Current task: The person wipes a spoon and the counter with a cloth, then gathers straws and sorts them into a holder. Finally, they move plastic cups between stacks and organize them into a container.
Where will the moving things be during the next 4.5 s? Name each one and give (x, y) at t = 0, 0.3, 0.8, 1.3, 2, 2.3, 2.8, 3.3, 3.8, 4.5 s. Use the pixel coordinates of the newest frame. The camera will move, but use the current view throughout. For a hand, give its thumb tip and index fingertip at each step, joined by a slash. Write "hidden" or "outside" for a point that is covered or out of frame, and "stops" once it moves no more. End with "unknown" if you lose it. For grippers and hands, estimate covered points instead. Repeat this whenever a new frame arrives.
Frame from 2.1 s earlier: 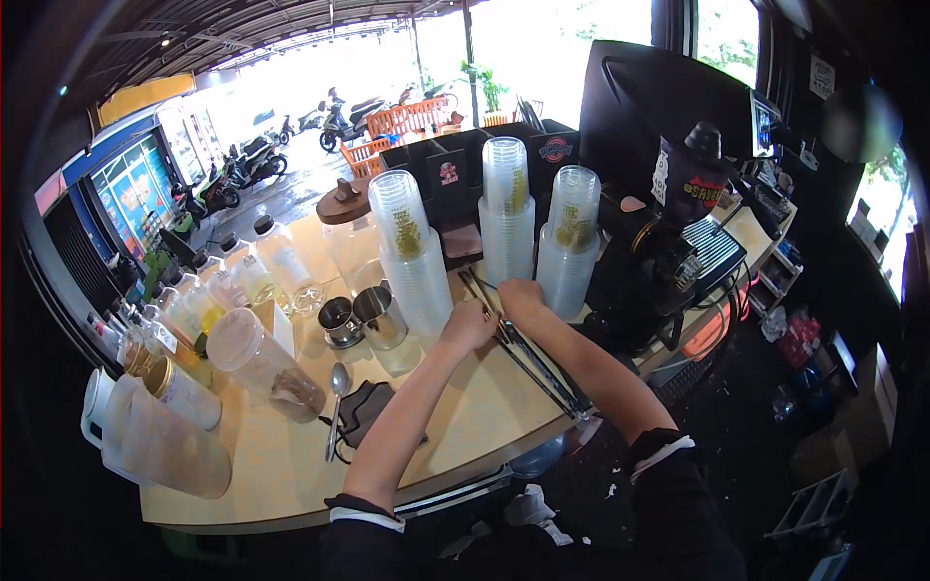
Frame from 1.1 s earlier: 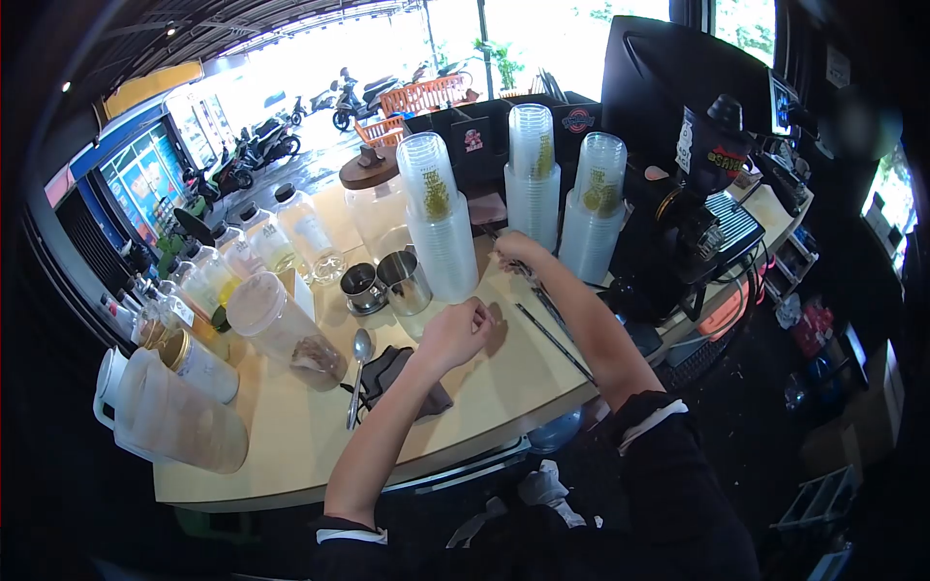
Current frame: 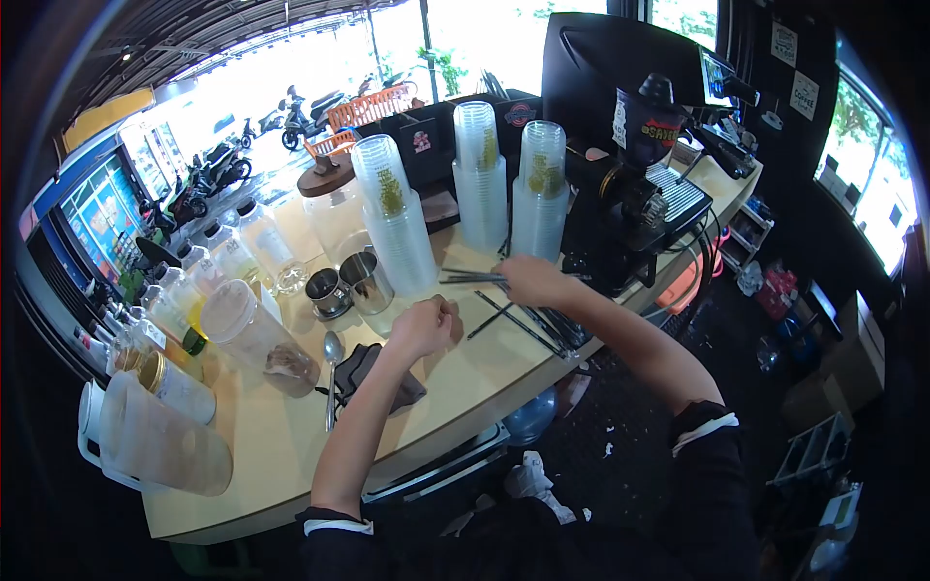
bundle of black wrapped straws: (494, 277) (489, 271) (525, 308) (520, 302) (502, 308) (510, 285) (403, 281) (406, 282) (401, 295) (421, 299)
left hand: (443, 316)/(443, 309) (445, 316)/(441, 310) (449, 330)/(442, 327) (470, 337)/(464, 333) (463, 321)/(449, 300) (474, 319)/(463, 282) (391, 321)/(383, 312) (398, 329)/(387, 319) (396, 338)/(387, 330) (412, 338)/(401, 335)
right hand: (511, 283)/(506, 280) (496, 276)/(498, 273) (504, 303)/(524, 278) (510, 304)/(525, 285) (497, 312)/(495, 303) (471, 303)/(469, 299) (475, 252)/(482, 237) (473, 261)/(488, 242) (476, 261)/(499, 253) (482, 253)/(495, 241)

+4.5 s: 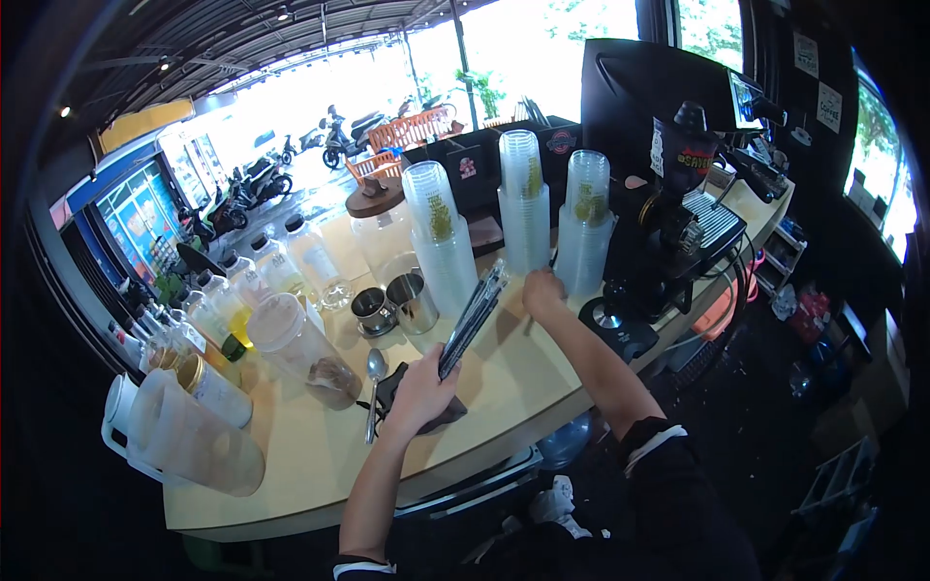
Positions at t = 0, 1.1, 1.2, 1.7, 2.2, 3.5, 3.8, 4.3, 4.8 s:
bundle of black wrapped straws: (471, 321) (506, 287) (495, 286) (481, 284) (514, 282) (445, 315) (434, 308) (464, 324) (471, 322)
left hand: (458, 358)/(446, 355) (528, 307)/(528, 321) (521, 301)/(523, 317) (516, 288)/(514, 296) (537, 306)/(533, 307) (470, 307)/(477, 329) (451, 303)/(472, 303) (492, 343)/(503, 343) (480, 338)/(504, 347)
right hand: (525, 279)/(538, 267) (531, 331)/(529, 320) (533, 329)/(532, 315) (523, 354)/(519, 345) (500, 304)/(514, 268) (580, 215)/(574, 225) (512, 355)/(501, 340) (500, 332)/(501, 316) (473, 324)/(479, 316)

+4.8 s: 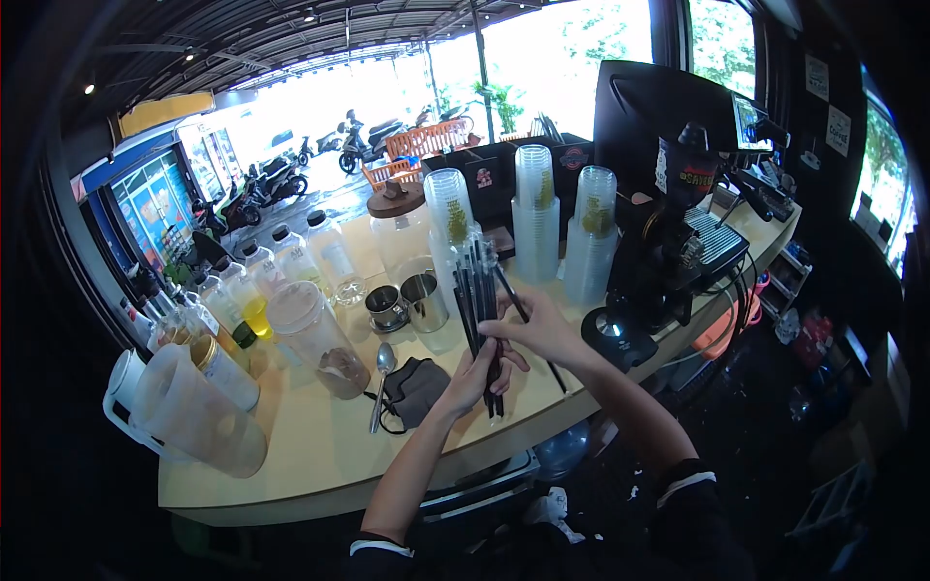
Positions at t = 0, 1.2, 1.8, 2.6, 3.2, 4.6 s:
bundle of black wrapped straws: (481, 317) (499, 305) (530, 297) (508, 297) (540, 149) (552, 127)
left hand: (488, 333)/(511, 343) (511, 338)/(508, 321) (542, 326)/(534, 316) (537, 314)/(529, 328) (539, 224)/(517, 204) (544, 186)/(531, 152)
right hand: (484, 317)/(490, 311) (515, 296)/(506, 296) (506, 286)/(509, 288) (509, 258)/(525, 217) (509, 105)/(518, 124) (523, 106)/(537, 94)

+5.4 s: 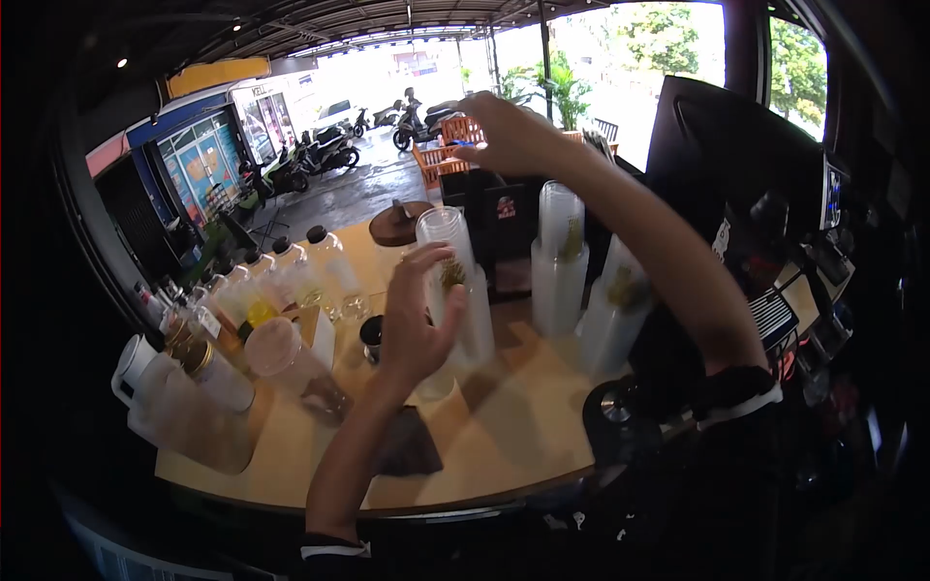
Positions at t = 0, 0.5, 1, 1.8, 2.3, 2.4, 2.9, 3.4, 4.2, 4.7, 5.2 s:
short stack of clear plastic cups: (446, 250) (449, 256) (509, 293) (524, 280) (428, 274) (410, 273) (393, 259) (433, 142) (469, 186) stops
short stack of clear plastic cups: hidden (457, 311) (508, 349) (516, 363) (518, 332) stops
short stack of clear plastic cups: hidden (463, 334) (507, 374) (516, 391) (519, 383) stops
stack of clear plastic cups: (469, 331) (465, 349) (506, 389) (516, 404) (519, 400) stops
left hand: (456, 285)/(446, 247) (372, 367)/(355, 342) (458, 379)/(438, 340) (527, 387)/(494, 313) (375, 266)/(357, 217) (363, 266)/(350, 229) (348, 263)/(340, 242) (436, 138)/(386, 112) (480, 196)/(457, 173) (477, 205)/(457, 161) (521, 402)/(491, 323)
right hand: (458, 153)/(459, 105) (432, 312)/(481, 241) (488, 358)/(519, 287) (508, 362)/(539, 283) (482, 339)/(494, 225) (471, 323)/(493, 215) (457, 275)/(462, 279) (502, 134)/(511, 113) (520, 184)/(527, 164) (530, 249)/(541, 212) (509, 391)/(537, 308)

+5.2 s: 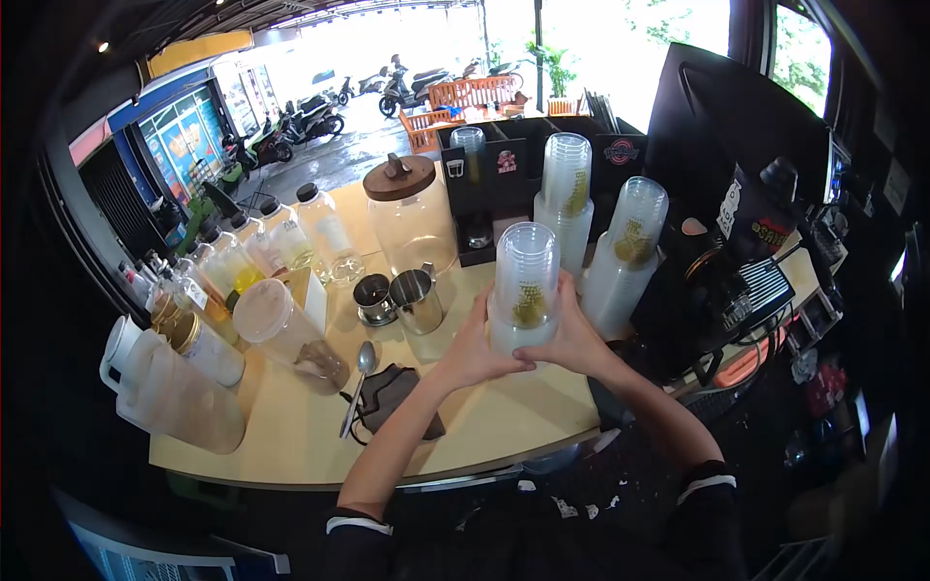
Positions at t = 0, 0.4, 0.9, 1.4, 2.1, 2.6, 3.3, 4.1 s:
short stack of clear plastic cups: (526, 279) (527, 278) (535, 227) (495, 207) (494, 65) (527, 103) (525, 132) (527, 142)
short stack of clear plastic cups: (523, 336) (524, 340) (523, 324) (524, 302) stops
left hand: (530, 360)/(496, 277) (530, 355)/(492, 274) (528, 358)/(501, 269) (451, 188)/(428, 140) (493, 66)/(424, 30) (533, 97)/(507, 62) (535, 143)/(519, 120) (487, 253)/(484, 208)
right hand: (518, 347)/(546, 261) (519, 348)/(541, 266) (528, 313)/(550, 225) (553, 257)/(567, 169) (579, 96)/(587, 78) (591, 128)/(598, 102) (597, 148)/(600, 119) (546, 323)/(562, 253)

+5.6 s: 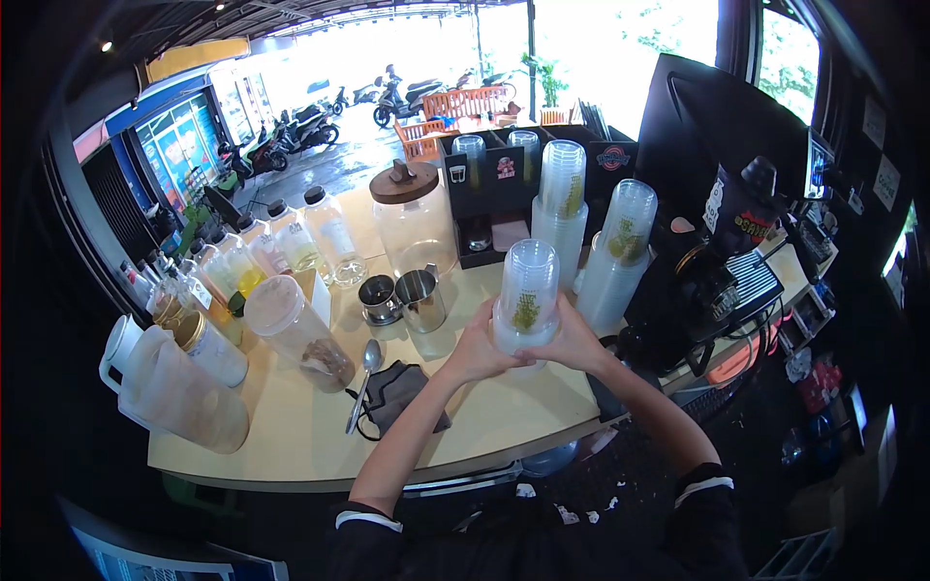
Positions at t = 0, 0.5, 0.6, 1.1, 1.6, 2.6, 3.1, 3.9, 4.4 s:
short stack of clear plastic cups: (529, 288) (528, 290) (527, 291) (539, 200) (490, 200) (441, 114) (566, 101) (568, 139) (587, 131)
stack of clear plastic cups: (525, 350) (524, 356) (525, 360) (526, 323) stops
left hand: (532, 358)/(508, 294) (526, 351)/(508, 298) (526, 352)/(509, 299) (520, 344)/(503, 277) (451, 177)/(424, 140) (434, 105)/(384, 75) (571, 94)/(544, 61) (582, 144)/(562, 130) (538, 137)/(523, 142)
right hand: (521, 351)/(537, 284) (521, 350)/(542, 288) (521, 350)/(542, 287) (541, 274)/(554, 211) (557, 219)/(555, 187) (554, 167)/(560, 140) (626, 133)/(633, 115) (636, 139)/(645, 126) (570, 216)/(579, 218)

